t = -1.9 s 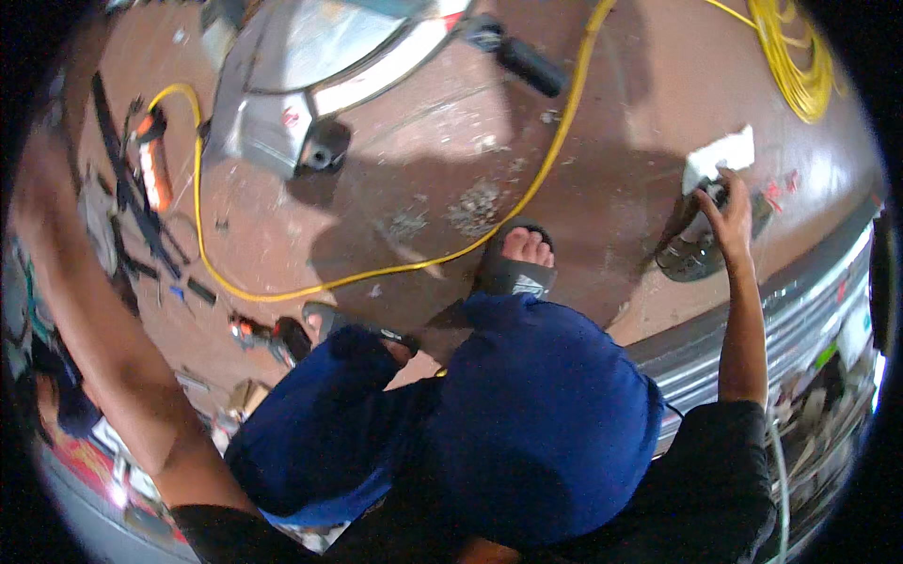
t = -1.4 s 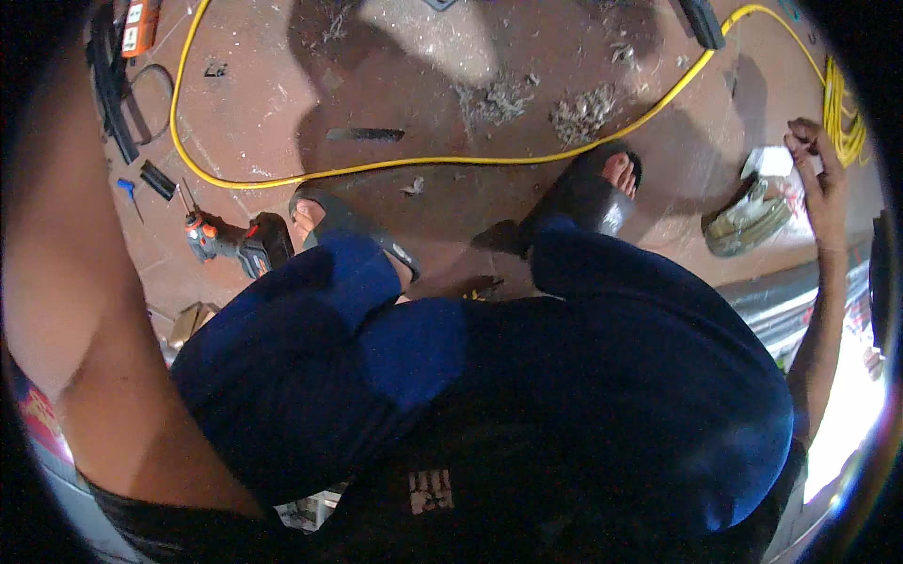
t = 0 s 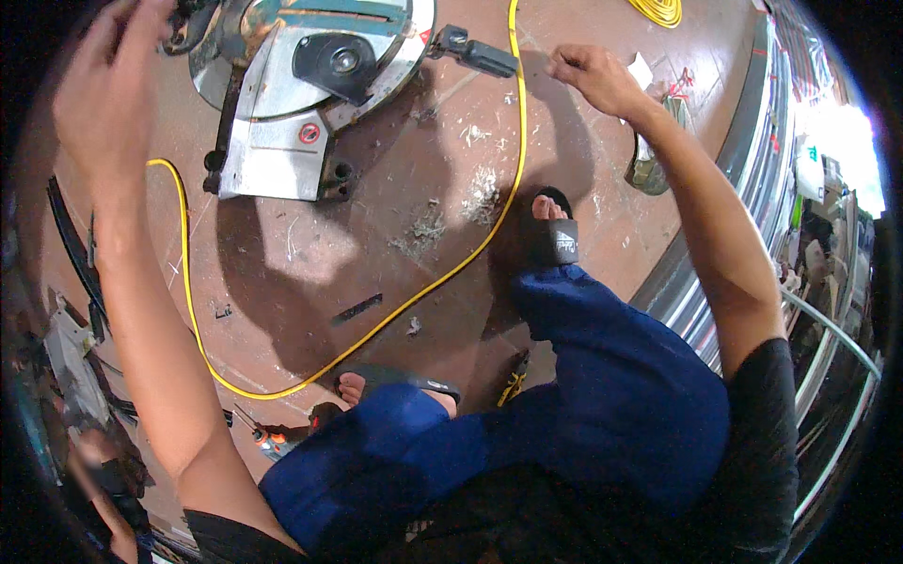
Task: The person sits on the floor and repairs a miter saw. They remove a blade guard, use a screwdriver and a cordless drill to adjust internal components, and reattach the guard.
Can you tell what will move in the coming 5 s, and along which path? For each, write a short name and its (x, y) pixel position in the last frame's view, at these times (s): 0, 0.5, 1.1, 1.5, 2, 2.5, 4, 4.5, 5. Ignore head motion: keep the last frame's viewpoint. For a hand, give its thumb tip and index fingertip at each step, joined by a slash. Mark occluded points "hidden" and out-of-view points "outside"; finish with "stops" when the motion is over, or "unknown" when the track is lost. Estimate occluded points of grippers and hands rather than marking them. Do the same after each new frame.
black metal center cover plate: (336, 65) (336, 65) (336, 65) (336, 65) (336, 65) (336, 65) (389, 17) outside hidden
small dark bolt: hidden (514, 15) (529, 25) outside outside outside (446, 29) outside outside
right hand: (553, 73)/(560, 72) (510, 19)/(514, 10) (546, 24)/(526, 15) outside outside outside (501, 23)/(490, 19) outside outside

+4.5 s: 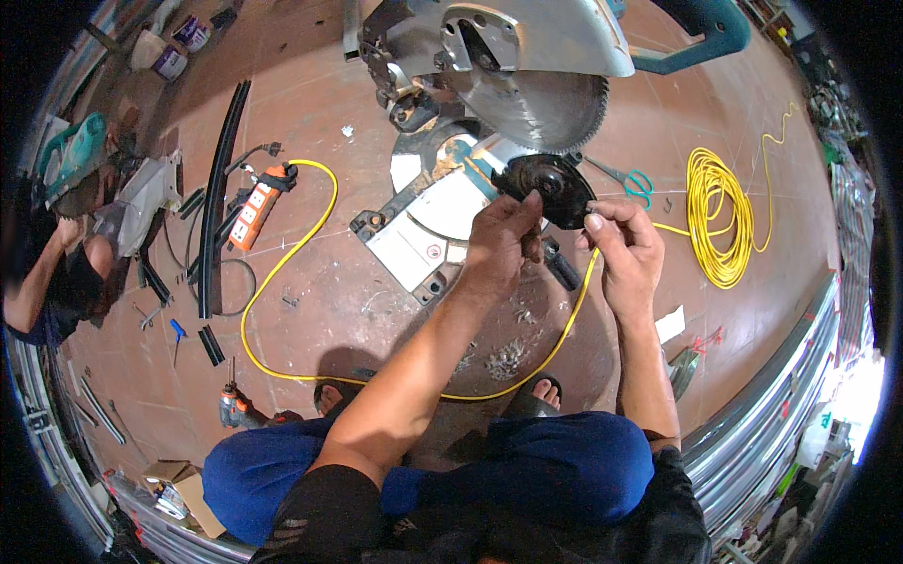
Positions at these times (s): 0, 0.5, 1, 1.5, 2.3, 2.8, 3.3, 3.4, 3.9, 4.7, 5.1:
black metal center cover plate: (550, 189) (527, 126) (518, 62) (511, 43) (512, 40) (512, 46) (497, 39) (500, 41) (510, 43) stops
small dark bolt: (588, 211) (576, 154) (581, 128) (590, 104) (542, 38) (543, 42) (539, 44) (537, 41) (527, 32) (523, 32) (518, 31)
left hand: (525, 186)/(540, 204) (515, 135)/(523, 125) (501, 76)/(478, 76) (506, 54)/(484, 68) (521, 46)/(467, 31) (525, 59)/(474, 43) (516, 44)/(466, 41) (523, 48)/(468, 41) (532, 51)/(472, 42) stops
right hand: (592, 220)/(592, 208) (581, 165)/(581, 154) (584, 139)/(586, 120) (596, 118)/(603, 100) (553, 50)/(552, 22) (554, 51)/(553, 29) (548, 51)/(550, 30) (544, 51)/(548, 27) (540, 44)/(533, 15) (537, 45)/(527, 21) (532, 43)/(525, 19)

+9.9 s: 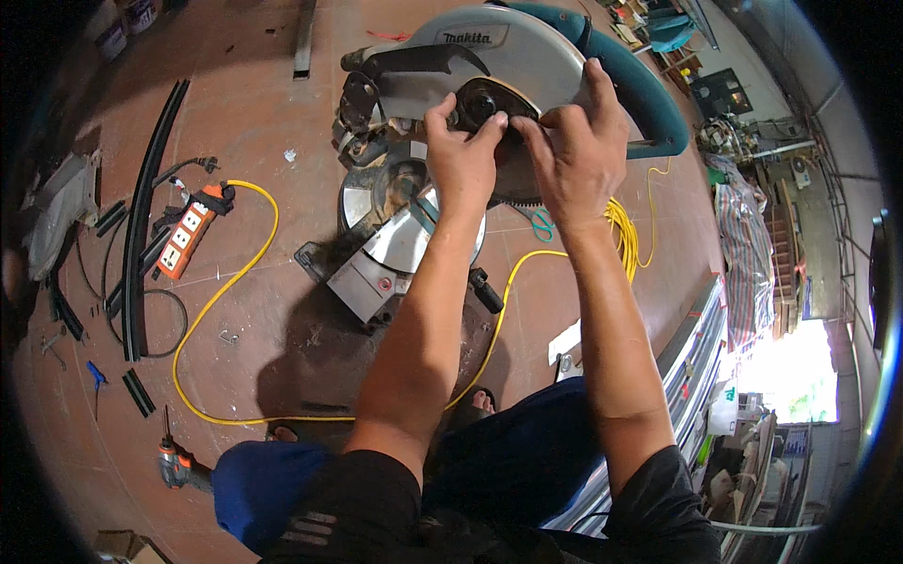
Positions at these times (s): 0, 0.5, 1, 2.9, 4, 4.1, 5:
black metal center cover plate: (492, 107) (487, 116) (448, 113) hidden (456, 109) stops
gray and orange cordless drill: (183, 467) hidden hidden (206, 477) (551, 216) (562, 209) (549, 206)
left hand: (502, 116)/(456, 99) (494, 120)/(445, 103) (445, 110)/(411, 101) (209, 469)/(212, 487) (401, 224)/(372, 209) (406, 217)/(379, 203) (422, 204)/(401, 193)
right hand: (529, 122)/(553, 106) (582, 180)/(585, 185) (466, 139)/(458, 143) unknown

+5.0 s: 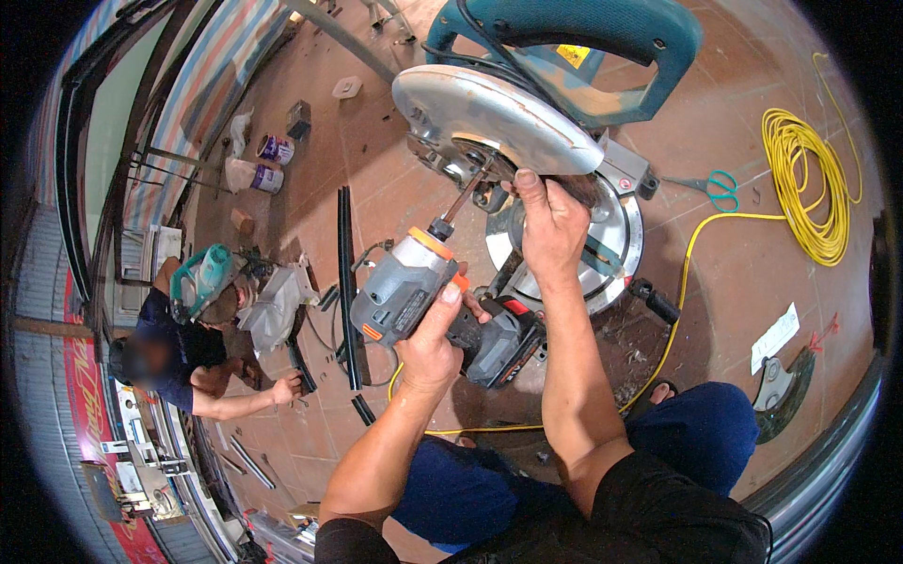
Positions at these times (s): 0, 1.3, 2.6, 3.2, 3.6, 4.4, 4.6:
right hand: (521, 172)/(515, 184) (519, 172)/(516, 183) (516, 172)/(516, 186) (516, 173)/(515, 184) (516, 173)/(514, 184) (512, 178)/(514, 185) (507, 185)/(517, 187)

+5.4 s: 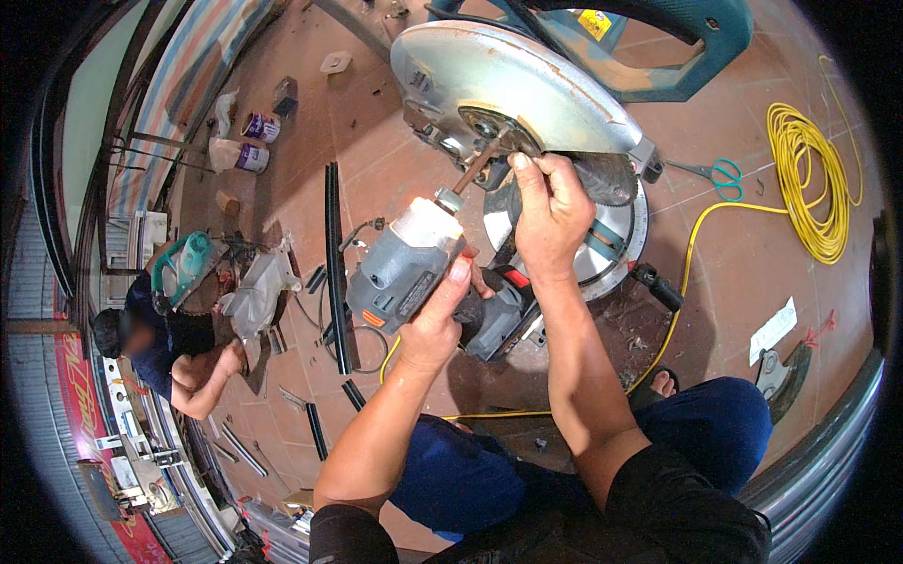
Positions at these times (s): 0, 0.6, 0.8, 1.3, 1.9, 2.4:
gray and orange cordless drill: (429, 279) (431, 278) (433, 280) (432, 279) (462, 294) (467, 284)
left hand: (460, 261)/(472, 244) (461, 261)/(474, 243) (459, 261)/(475, 241) (448, 266)/(469, 236) (410, 278)/(440, 239) (409, 293)/(447, 239)
right hand: (521, 161)/(523, 164) (517, 162)/(520, 163) (515, 160)/(519, 161) (510, 167)/(524, 146) (540, 197)/(532, 191) (531, 212)/(527, 211)

